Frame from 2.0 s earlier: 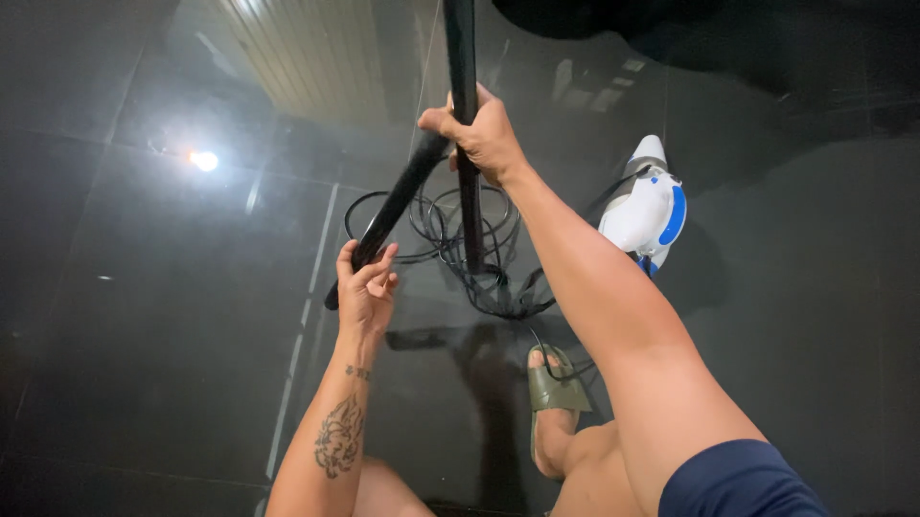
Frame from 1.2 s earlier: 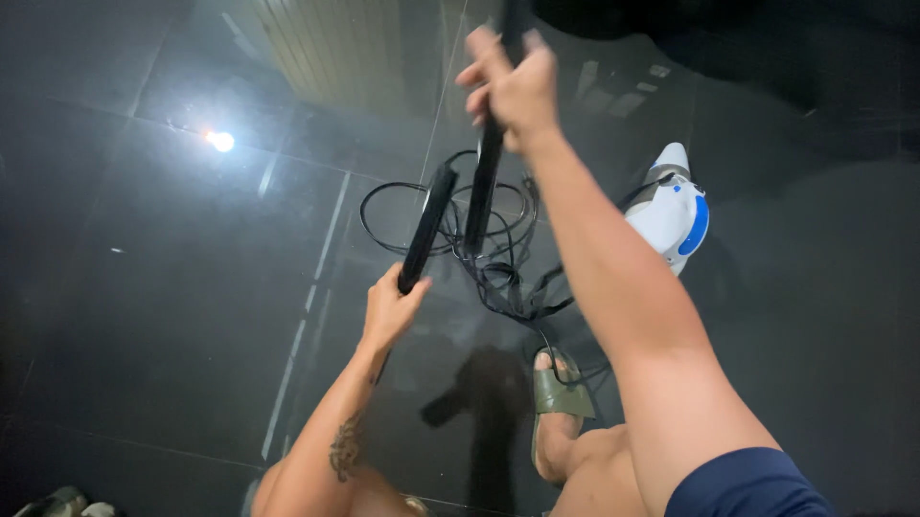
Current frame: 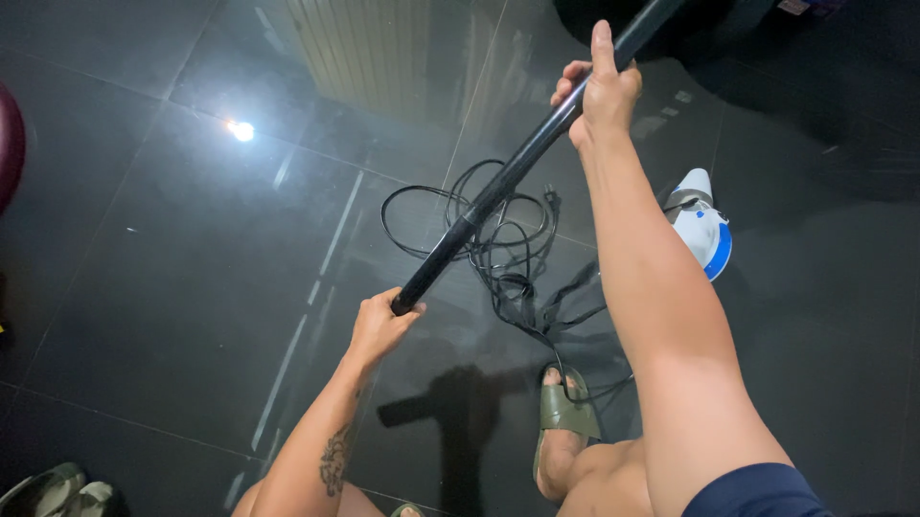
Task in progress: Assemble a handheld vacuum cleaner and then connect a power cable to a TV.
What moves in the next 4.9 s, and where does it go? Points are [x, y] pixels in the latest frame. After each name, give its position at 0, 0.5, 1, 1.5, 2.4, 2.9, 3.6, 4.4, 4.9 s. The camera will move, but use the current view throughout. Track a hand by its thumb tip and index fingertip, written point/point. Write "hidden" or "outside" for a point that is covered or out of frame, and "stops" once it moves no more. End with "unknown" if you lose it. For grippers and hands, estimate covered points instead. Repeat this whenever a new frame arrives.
black extension tube: [410, 294] [419, 301] [429, 320] [445, 296] [476, 316] [489, 319] [744, 314] [735, 329] [786, 286]
black tube with floor nozzle: [578, 101] [585, 102] [556, 110] [546, 96] [564, 96] [585, 80] [907, 139] outside outside
white and blue handheld vacuum: [699, 230] [699, 230] [699, 230] [699, 230] [699, 230] [699, 230] [699, 230] [683, 245] [679, 254]
left hand: [424, 306]/[411, 309] [432, 308]/[412, 308] [457, 325]/[444, 333] [479, 292]/[449, 304] [495, 300]/[482, 312] [526, 303]/[506, 312] [675, 249]/[647, 240] [662, 251]/[644, 257] [619, 289]/[604, 281]
right hand: [604, 26]/[600, 48] [616, 21]/[608, 43] [557, 49]/[562, 89] [530, 66]/[531, 97] [516, 110]/[535, 130] [554, 116]/[555, 127] [821, 210]/[810, 209] [788, 262]/[797, 258] [882, 244]/[866, 245]

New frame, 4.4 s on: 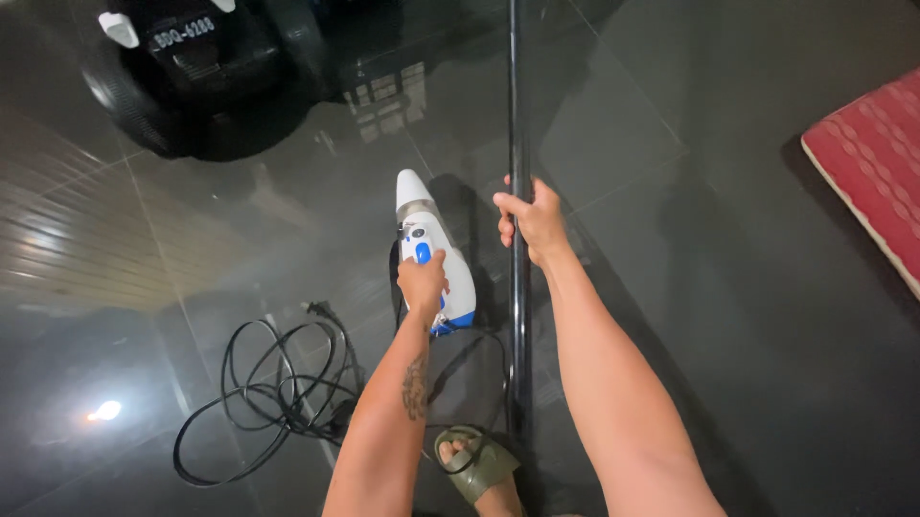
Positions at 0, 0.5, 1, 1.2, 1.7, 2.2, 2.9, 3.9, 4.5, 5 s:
black extension tube: [519, 273] [503, 225] [538, 204] [543, 186] [578, 163] [632, 169] [656, 159] [629, 148] [602, 150] [594, 150]
black tube with floor nozzle: [515, 57] [540, 68] [592, 61] [594, 51] [644, 20] [799, 42] [853, 54] outside outside [738, 4]
white and blue handheld vacuum: [428, 251] [425, 268] [426, 276] [423, 283] [429, 294] [427, 287] [423, 312] [427, 305] stops
left hand: [440, 250]/[436, 264] [433, 316]/[423, 316] [442, 331]/[428, 329] [436, 332]/[425, 334] [435, 346]/[420, 327] [401, 321]/[391, 305] [389, 337]/[384, 322] [397, 341]/[385, 324] [402, 346]/[387, 333] [424, 355]/[405, 340]
right hand: [496, 198]/[506, 182] [514, 146]/[516, 147] [540, 138]/[549, 140] [535, 142]/[554, 120] [586, 134]/[586, 124] [629, 140]/[638, 146] [674, 124]/[678, 129] [637, 115]/[639, 120] [604, 111]/[612, 121] [587, 124]/[584, 136]

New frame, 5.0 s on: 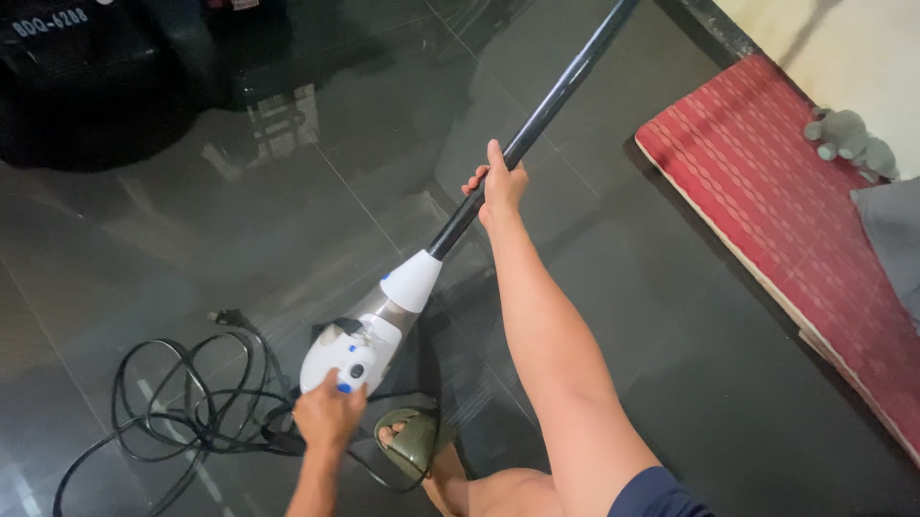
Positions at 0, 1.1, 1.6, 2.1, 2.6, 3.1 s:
black extension tube: [503, 165] [380, 146] [375, 153] [367, 161] [379, 162] [366, 158]
black tube with floor nozzle: [604, 36] [373, 22] [362, 31] [348, 38] [374, 38] [355, 37]
white and blue handheld vacuum: [367, 333] [368, 357] stops
left hand: [361, 385]/[338, 373] [411, 398]/[405, 402] [414, 392]/[409, 396] [410, 398]/[408, 404] [406, 404]/[401, 406] [396, 401]/[392, 401]
right hand: [494, 141]/[492, 153] [349, 152]/[365, 151] [343, 152]/[360, 170] [337, 166]/[357, 175] [351, 178]/[373, 184] [340, 181]/[354, 188]

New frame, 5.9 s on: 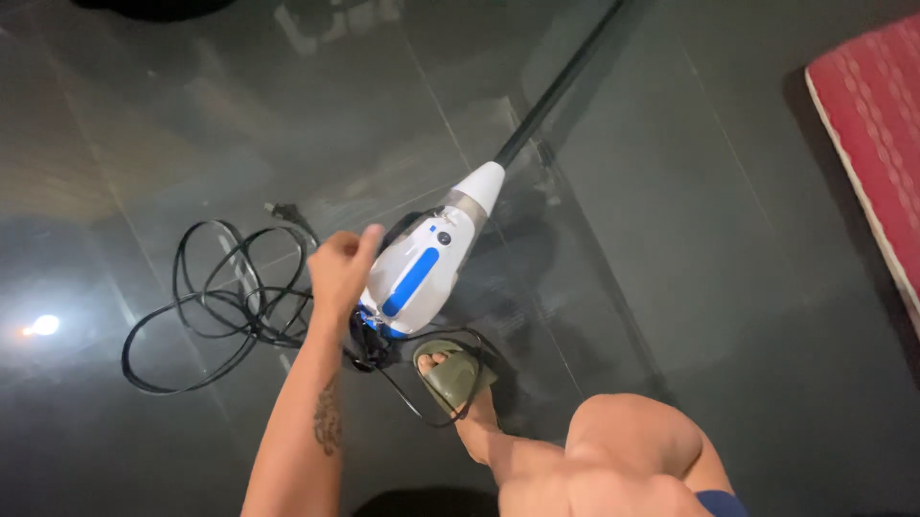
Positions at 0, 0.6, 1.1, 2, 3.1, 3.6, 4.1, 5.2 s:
black power cord with plug: [237, 304] [239, 321] [182, 333] hidden hidden hidden hidden hidden
left hand: [376, 231]/[362, 245] [328, 294]/[327, 291] [289, 270]/[292, 271] outside unknown

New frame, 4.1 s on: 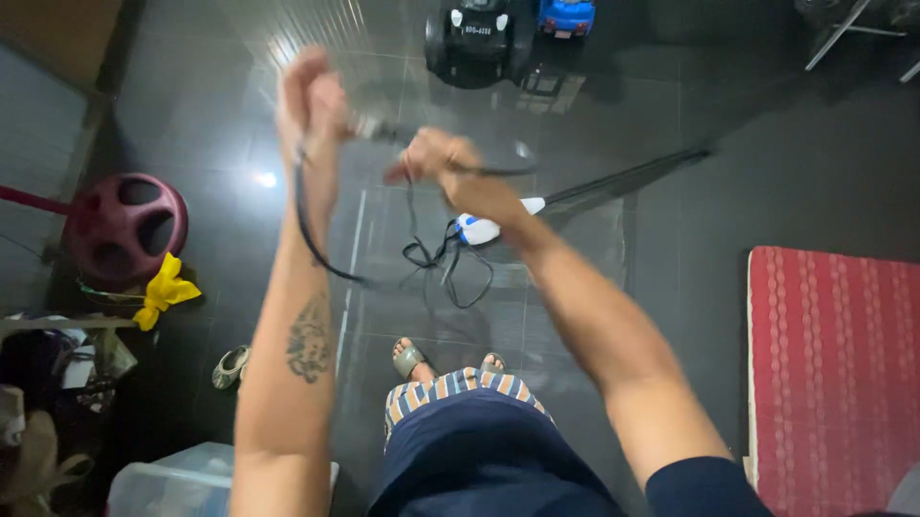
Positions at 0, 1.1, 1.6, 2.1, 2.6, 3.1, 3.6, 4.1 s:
black power cord with plug: [410, 215] hidden [728, 210] [744, 145] [792, 82] [783, 50] outside outside
left hand: [332, 85]/[325, 57] [639, 199]/[630, 167] [723, 145]/[720, 141] [776, 62]/[776, 77] [802, 50]/[799, 57] outside outside outside

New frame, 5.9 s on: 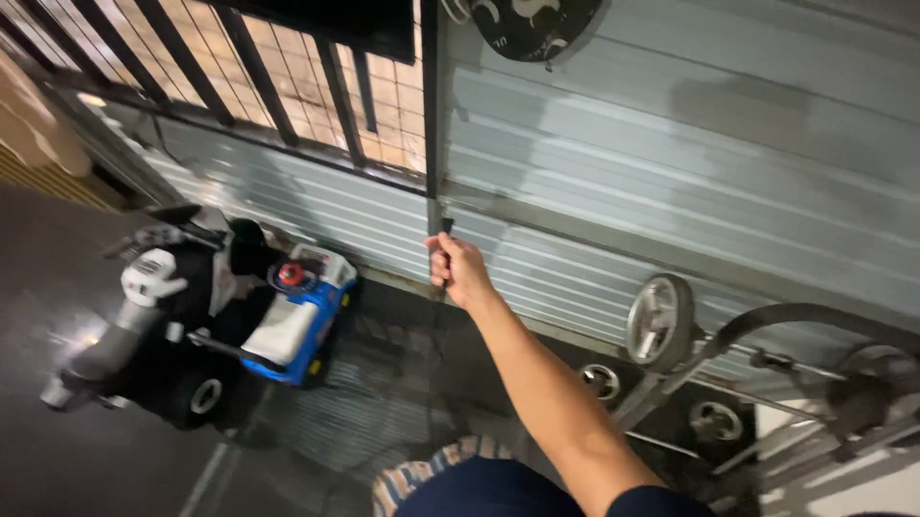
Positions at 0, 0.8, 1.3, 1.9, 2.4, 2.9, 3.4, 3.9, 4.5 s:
black power cord with plug: [437, 294] [361, 123] [330, 42] [329, 44] [333, 37] [331, 35] [319, 35] [309, 16] [288, 7]
right hand: [441, 234]/[428, 245] [344, 4]/[348, 22] outside outside outside outside outside outside outside

